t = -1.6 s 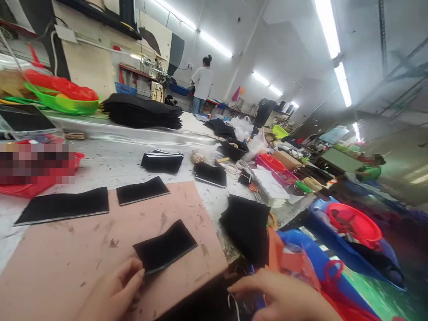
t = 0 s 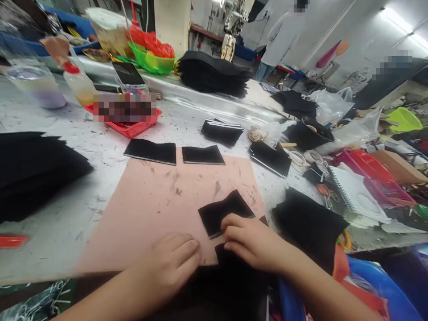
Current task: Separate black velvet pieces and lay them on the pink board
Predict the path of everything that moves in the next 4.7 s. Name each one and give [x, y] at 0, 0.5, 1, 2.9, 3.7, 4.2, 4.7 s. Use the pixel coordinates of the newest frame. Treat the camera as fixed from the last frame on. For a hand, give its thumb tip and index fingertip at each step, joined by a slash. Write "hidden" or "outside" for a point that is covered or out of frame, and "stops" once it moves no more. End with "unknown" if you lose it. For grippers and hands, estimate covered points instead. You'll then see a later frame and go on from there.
small taped black velvet piece: [224, 212] [224, 207] [222, 205] [224, 204] [224, 201] [226, 199] [228, 198]
large black velvet panel: [242, 281] [229, 264] [226, 260] [244, 229] [249, 223] [251, 222] [255, 236]
left hand: [193, 259]/[201, 259] [204, 270]/[216, 254] [205, 272]/[215, 252] [239, 269]/[230, 228] unknown
right hand: [228, 243]/[227, 248] [219, 232]/[220, 238] [219, 231]/[221, 237] [247, 215]/[249, 219] [258, 210]/[261, 218] [259, 212]/[261, 213] [265, 228]/[245, 213]

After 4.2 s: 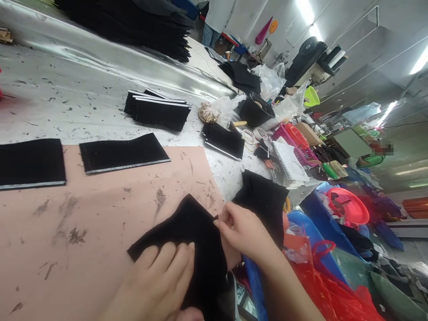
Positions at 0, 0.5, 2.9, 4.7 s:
small taped black velvet piece: [173, 228] [174, 223] [190, 181] [190, 181]
large black velvet panel: [209, 276] [213, 294] [202, 257] [202, 257]
left hand: [209, 307]/[195, 254] outside/[192, 265] outside outside
right hand: [220, 221]/[222, 224] [229, 246]/[203, 235] unknown

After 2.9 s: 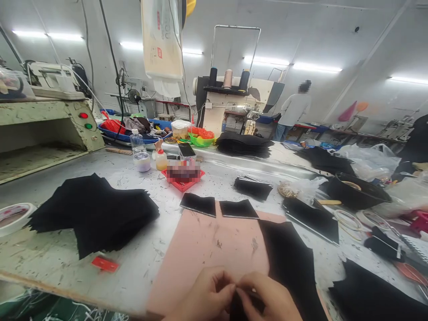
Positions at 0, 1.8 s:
wide taped black velvet piece: [239, 305] [246, 312]
left hand: [240, 287]/[232, 293] [221, 271]/[223, 278]

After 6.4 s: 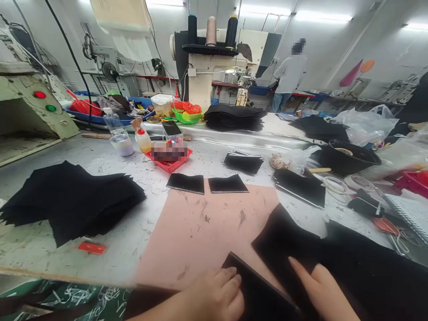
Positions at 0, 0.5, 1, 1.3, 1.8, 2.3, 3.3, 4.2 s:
small taped black velvet piece: [276, 232] [276, 230] [274, 220] [268, 218] [268, 218] [267, 217] [268, 217] [270, 213]
large black velvet panel: [304, 260] [307, 257] [263, 253] [259, 250] [258, 250] [259, 253] [261, 249] [258, 244]
wide taped black velvet piece: [261, 294] [260, 293] [269, 312] [268, 313] [269, 315] [271, 316] [281, 313] [288, 319]
left hand: [238, 293]/[240, 291] [236, 289]/[241, 285] outside/[243, 276] outside/[243, 277] outside/[243, 277] outside/[243, 278] outside/[260, 284] outside/[284, 301]
right hand: [286, 254]/[305, 282] [285, 255]/[284, 242] [265, 252]/[263, 241] [263, 249]/[258, 236] [261, 248]/[258, 232] [262, 248]/[259, 236] [282, 265]/[277, 241] [281, 264]/[283, 257]

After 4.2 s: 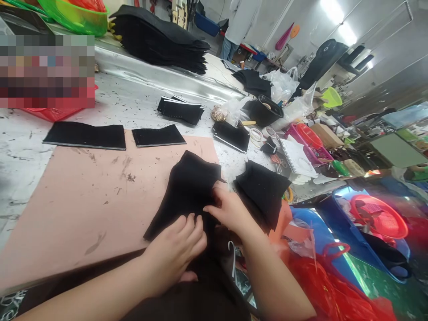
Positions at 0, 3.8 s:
right hand: [206, 207]/[208, 202] [166, 126]/[157, 120]

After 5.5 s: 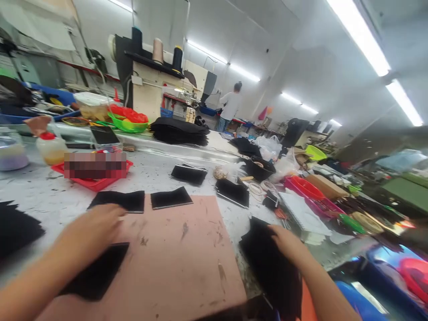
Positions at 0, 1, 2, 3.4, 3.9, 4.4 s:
small taped black velvet piece: [171, 199] [185, 253] [175, 264] [179, 264] stops
large black velvet panel: [271, 263] [270, 261] outside [201, 315] [211, 313] [210, 299]
left hand: [122, 217]/[123, 219] [158, 288]/[181, 279] outside outside/[187, 311] outside/[204, 295] [201, 315]/[204, 294]
right hand: [266, 236]/[260, 232] [279, 234]/[273, 236] [177, 300]/[179, 305] [206, 269]/[207, 270] [209, 264]/[209, 269] [218, 255]/[217, 247]

